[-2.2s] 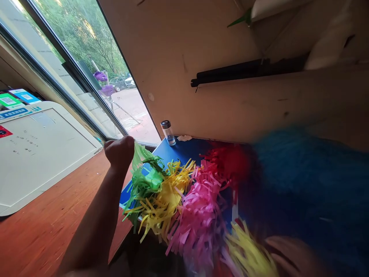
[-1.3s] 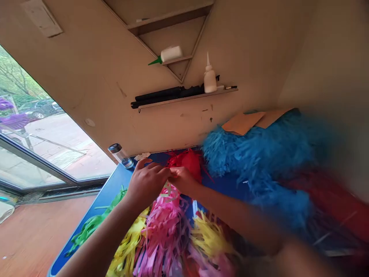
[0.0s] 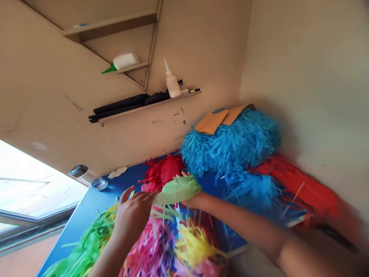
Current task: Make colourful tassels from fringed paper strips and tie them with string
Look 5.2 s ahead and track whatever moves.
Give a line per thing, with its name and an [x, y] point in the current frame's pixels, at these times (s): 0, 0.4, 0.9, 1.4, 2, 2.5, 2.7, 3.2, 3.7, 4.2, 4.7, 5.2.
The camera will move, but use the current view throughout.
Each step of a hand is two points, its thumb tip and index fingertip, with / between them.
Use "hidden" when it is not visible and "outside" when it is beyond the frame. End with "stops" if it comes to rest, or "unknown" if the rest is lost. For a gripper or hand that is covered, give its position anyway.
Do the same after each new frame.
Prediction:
light green fringed paper strip: [176, 191] [202, 184] [198, 187] [191, 191] [194, 198] [196, 195] [196, 197] [196, 197] [197, 194] [194, 194] stops
left hand: [150, 198]/[160, 193] [175, 192]/[181, 189] [192, 198]/[197, 189] [188, 200]/[187, 192] [192, 207]/[194, 210] [190, 200]/[188, 199] [188, 198]/[186, 200] [187, 198]/[185, 201] [192, 202]/[194, 202] [189, 200]/[192, 200] [185, 196]/[185, 201] [186, 196]/[190, 195]

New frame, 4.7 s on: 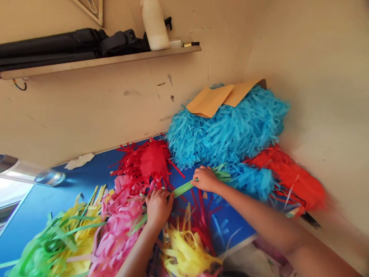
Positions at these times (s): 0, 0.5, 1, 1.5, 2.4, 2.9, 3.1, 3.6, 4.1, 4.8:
light green fringed paper strip: [183, 189] [181, 190] [181, 191] [182, 191] [181, 191] [182, 191] [181, 192] [181, 191] [179, 188] [182, 259]
left hand: [172, 193]/[171, 198] [173, 194]/[178, 192] [176, 194]/[179, 195] [170, 195]/[171, 199] [178, 196]/[179, 195] [172, 199]/[177, 198] [169, 199]/[172, 201] [170, 195]/[172, 196] [177, 194]/[180, 193] [164, 239]/[169, 233]
right hand: [192, 181]/[195, 183] [187, 190]/[188, 189] [183, 193]/[182, 189] [193, 182]/[195, 184] [184, 188]/[188, 190] [188, 186]/[189, 188] [191, 185]/[192, 186] [190, 184]/[192, 182] [182, 188]/[184, 190] [167, 253]/[175, 238]

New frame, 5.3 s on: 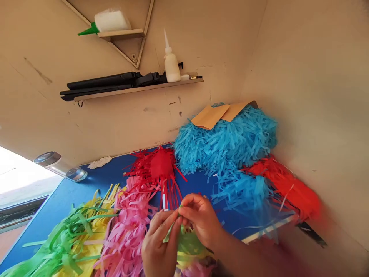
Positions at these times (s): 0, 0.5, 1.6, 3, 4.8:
light green fringed paper strip: [183, 237] hidden [199, 231] [198, 228] hidden
white string: [245, 228] [215, 224] [262, 226] [266, 222] [285, 195]
right hand: [178, 209]/[181, 208] [208, 195]/[203, 196] [209, 217]/[208, 216] [212, 214]/[210, 219] [279, 160]/[276, 166]

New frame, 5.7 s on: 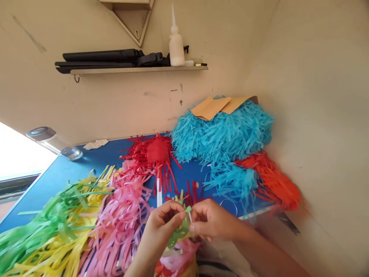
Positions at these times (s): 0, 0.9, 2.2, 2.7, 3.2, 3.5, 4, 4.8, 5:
light green fringed paper strip: [182, 227] outside outside [186, 204] outside outside outside outside outside
bunch of multicoloured paper tassels: [180, 252] outside outside [173, 266] outside hidden outside outside outside
white string: [191, 219] outside outside outside outside outside outside [227, 276] outside
left hand: [185, 212]/[183, 216] outside unknown

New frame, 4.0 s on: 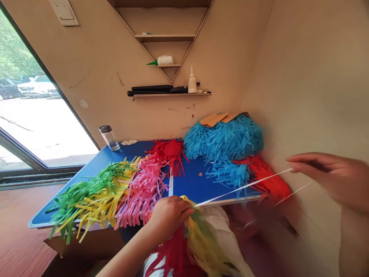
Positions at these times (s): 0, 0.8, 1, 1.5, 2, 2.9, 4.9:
light green fringed paper strip: [208, 235] [221, 204] [223, 210] [225, 205] [225, 197] [193, 207] hidden
bunch of multicoloured paper tassels: [182, 246] [190, 216] [190, 223] [193, 217] [193, 205] [192, 242] [152, 214]
white string: [242, 187] [207, 183] [203, 191] [206, 188] [184, 177] [197, 203] [238, 221]
left hand: [193, 208]/[190, 213] [184, 191]/[189, 186] [195, 194]/[197, 191] [189, 191]/[192, 191] [178, 170]/[171, 175] [200, 218]/[198, 199] [180, 226]/[182, 217]
right hand: [295, 161]/[288, 160] [211, 193]/[205, 187] [207, 189]/[204, 191] [212, 189]/[212, 192] [207, 174]/[218, 182] [199, 199]/[201, 212] [309, 265]/[290, 208]

